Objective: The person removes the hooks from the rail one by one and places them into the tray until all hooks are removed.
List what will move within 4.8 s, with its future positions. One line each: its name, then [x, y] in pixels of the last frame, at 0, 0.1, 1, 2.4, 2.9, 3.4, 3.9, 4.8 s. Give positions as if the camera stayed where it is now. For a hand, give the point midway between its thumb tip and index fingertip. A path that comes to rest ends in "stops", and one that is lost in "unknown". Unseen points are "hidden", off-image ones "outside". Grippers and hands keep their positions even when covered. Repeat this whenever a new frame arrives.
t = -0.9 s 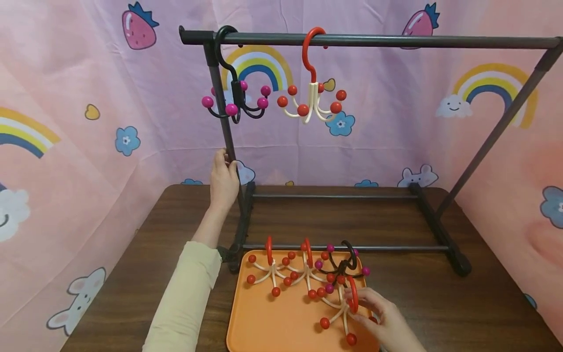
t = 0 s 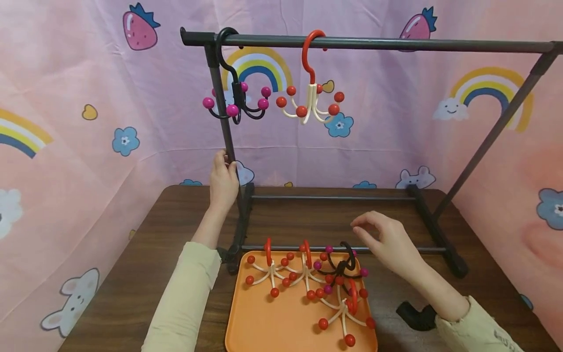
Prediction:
red and cream multi-prong hook: [311, 94] [311, 94] [311, 94] [317, 105] [316, 155] [307, 217] [302, 267] [299, 300]
right hand: [343, 228] [340, 215] [307, 79] [304, 85] [304, 137] [294, 202] [287, 251] [286, 297]

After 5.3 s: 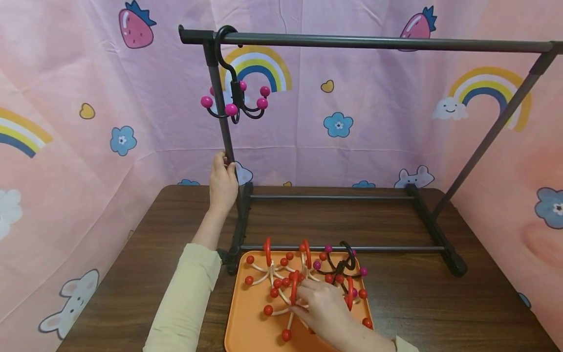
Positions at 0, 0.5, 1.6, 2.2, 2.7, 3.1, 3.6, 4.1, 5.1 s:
black hook with magenta balls: [235, 91] [235, 91] [235, 91] [237, 91] [238, 92] [246, 83] [259, 143] [255, 206] [256, 299]
right hand: [285, 307] [285, 306] [248, 109] [210, 62] [210, 60] [221, 49] [238, 115] [239, 187] [240, 284]

